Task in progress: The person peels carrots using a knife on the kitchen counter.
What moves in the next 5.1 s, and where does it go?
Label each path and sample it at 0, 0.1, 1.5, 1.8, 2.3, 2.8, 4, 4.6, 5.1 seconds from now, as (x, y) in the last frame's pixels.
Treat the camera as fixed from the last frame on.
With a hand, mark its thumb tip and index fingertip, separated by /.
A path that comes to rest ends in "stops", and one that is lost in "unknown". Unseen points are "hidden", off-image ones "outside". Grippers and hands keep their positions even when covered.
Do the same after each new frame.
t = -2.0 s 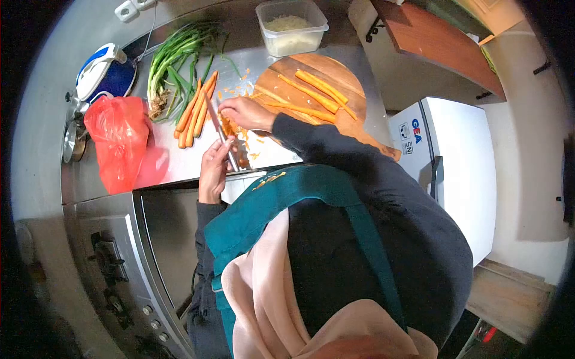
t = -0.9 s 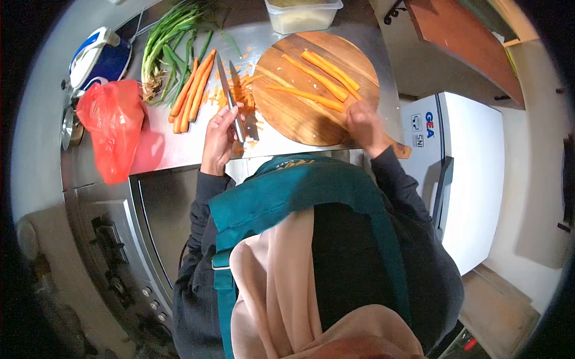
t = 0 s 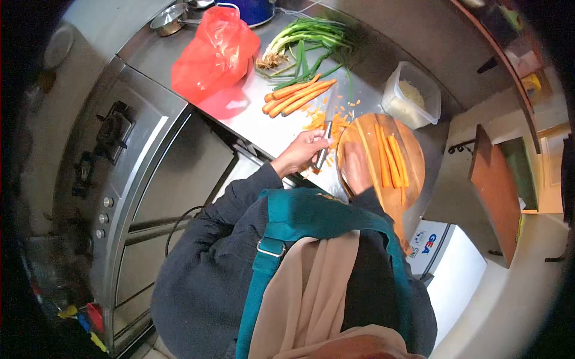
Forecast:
kitchen knife: (328, 127) (330, 125) (344, 107) (335, 123) (331, 125) (345, 112) (336, 115) (344, 107) (348, 99)
long tapered carrot: (305, 100) (305, 100) (306, 122) (297, 122) (322, 123) (325, 134) stops
left hand: (331, 140)/(332, 143) (333, 141)/(335, 142) (300, 118)/(306, 120) (302, 115)/(308, 121) (320, 116)/(326, 119) (326, 121)/(332, 125) (327, 125)/(336, 133) (330, 126)/(342, 116) (331, 126)/(344, 113)
right hand: (349, 153)/(350, 146) (339, 134)/(339, 127) (350, 95)/(340, 107) (336, 114)/(332, 117) (344, 147)/(338, 127) (353, 129)/(351, 110) (347, 129)/(356, 103) (356, 121)/(359, 100) (358, 116)/(355, 105)

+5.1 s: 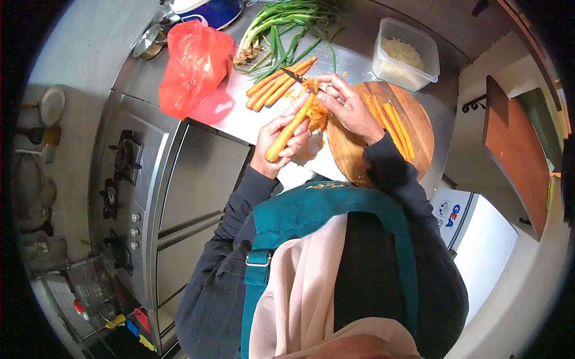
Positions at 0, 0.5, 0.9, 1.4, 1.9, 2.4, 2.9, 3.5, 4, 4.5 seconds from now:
kitchen knife: (304, 82) (314, 87) (290, 107) (292, 98) (291, 98) (309, 75) (301, 80) (299, 74) (293, 98) (293, 88)
long tapered carrot: (294, 125) (288, 114) (286, 105) (288, 106) (291, 106) (299, 114) (299, 120) (297, 119) (284, 109) (293, 113)
left hand: (289, 116)/(306, 97) (286, 103)/(301, 93) (279, 96)/(289, 92) (281, 96)/(289, 92) (284, 97)/(292, 85) (293, 104)/(303, 95) (294, 107)/(302, 97) (291, 109)/(302, 89) (279, 97)/(288, 95) (286, 98)/(296, 94)
right hand: (318, 97)/(316, 85) (325, 101)/(319, 81) (313, 127)/(299, 106) (311, 116)/(298, 96) (313, 115)/(301, 94) (323, 93)/(317, 70) (314, 97)/(317, 76) (312, 90)/(311, 79) (310, 116)/(300, 96) (311, 109)/(303, 88)

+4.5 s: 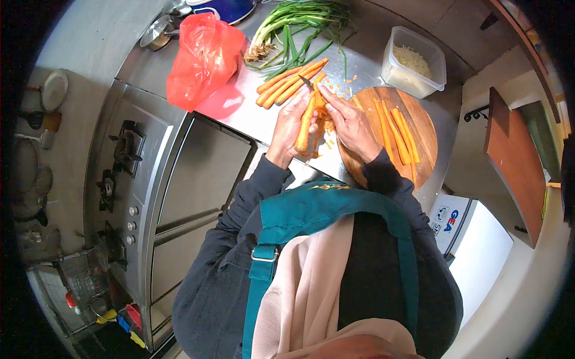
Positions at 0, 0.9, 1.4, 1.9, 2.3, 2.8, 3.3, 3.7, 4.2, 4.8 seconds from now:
kitchen knife: (313, 86) (330, 79) (311, 79) (329, 73) (328, 74) (303, 105) (304, 105) (307, 104) (309, 100) (314, 83)
left hand: (304, 96)/(313, 93) (302, 100)/(312, 95) (307, 100)/(316, 98) (311, 106)/(320, 96) (311, 107)/(319, 96) (295, 92)/(307, 91) (297, 86)/(308, 85) (300, 89)/(310, 90) (299, 91)/(311, 90) (304, 94)/(316, 91)
right hand: (328, 109)/(321, 87) (340, 93)/(337, 69) (328, 99)/(332, 75) (336, 84)/(336, 75) (332, 84)/(330, 81) (324, 126)/(314, 105) (326, 123)/(315, 102) (326, 121)/(317, 99) (328, 117)/(318, 97) (332, 101)/(324, 80)

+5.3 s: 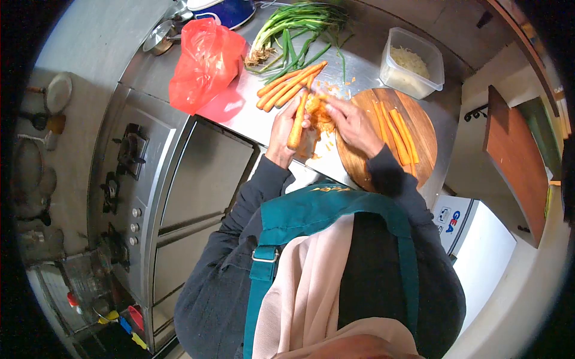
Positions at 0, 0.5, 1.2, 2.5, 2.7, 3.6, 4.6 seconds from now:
kitchen knife: (317, 95) (315, 94) (305, 102) (305, 83) (310, 81) (306, 99) (310, 96)
left hand: (295, 97)/(305, 96) (303, 95)/(313, 94) (297, 95)/(309, 91) (307, 100)/(315, 97) (308, 101)/(318, 95) (299, 98)/(308, 99) (298, 103)/(307, 93)
right hand: (332, 108)/(324, 91) (332, 111)/(325, 93) (323, 112)/(315, 91) (321, 96)/(322, 83) (323, 93)/(324, 86) (324, 117)/(314, 98) (324, 105)/(321, 86)

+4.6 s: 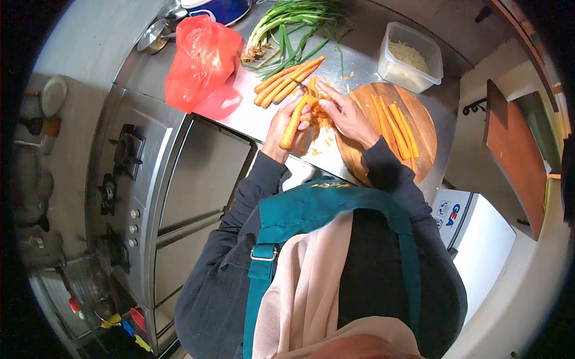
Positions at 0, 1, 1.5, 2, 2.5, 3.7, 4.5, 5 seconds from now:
kitchen knife: (309, 91) (322, 78) (326, 96) (328, 94) (308, 106) (328, 92) (332, 80) (317, 102)
long tapered carrot: (297, 113) (307, 115) (311, 115) (287, 98) (303, 101) (317, 110) (314, 114) (311, 106)
left hand: (298, 98)/(306, 88) (309, 101)/(318, 91) (313, 104)/(315, 103) (284, 72)/(290, 68) (299, 65)/(312, 70) (318, 73)/(327, 80) (312, 85)/(323, 87) (304, 70)/(315, 75)
right hand: (324, 100)/(320, 81) (331, 92)/(331, 84) (328, 99)/(332, 99) (334, 100)/(331, 95) (329, 123)/(318, 102) (342, 106)/(333, 86) (347, 94)/(338, 77) (337, 117)/(325, 101)

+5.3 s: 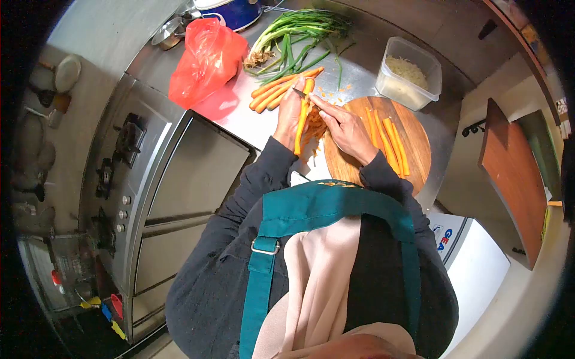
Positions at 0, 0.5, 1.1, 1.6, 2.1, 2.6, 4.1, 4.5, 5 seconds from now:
kitchen knife: (306, 97) (310, 89) (302, 112) (309, 103) (311, 98) (299, 102) (305, 97) (304, 97) (309, 93)
right hand: (324, 115)/(314, 96) (325, 105)/(317, 86) (321, 129)/(310, 109) (322, 118)/(311, 100) (321, 112)/(310, 93) (319, 118)/(308, 100) (323, 117)/(312, 98) (320, 115)/(310, 95) (325, 105)/(314, 86)

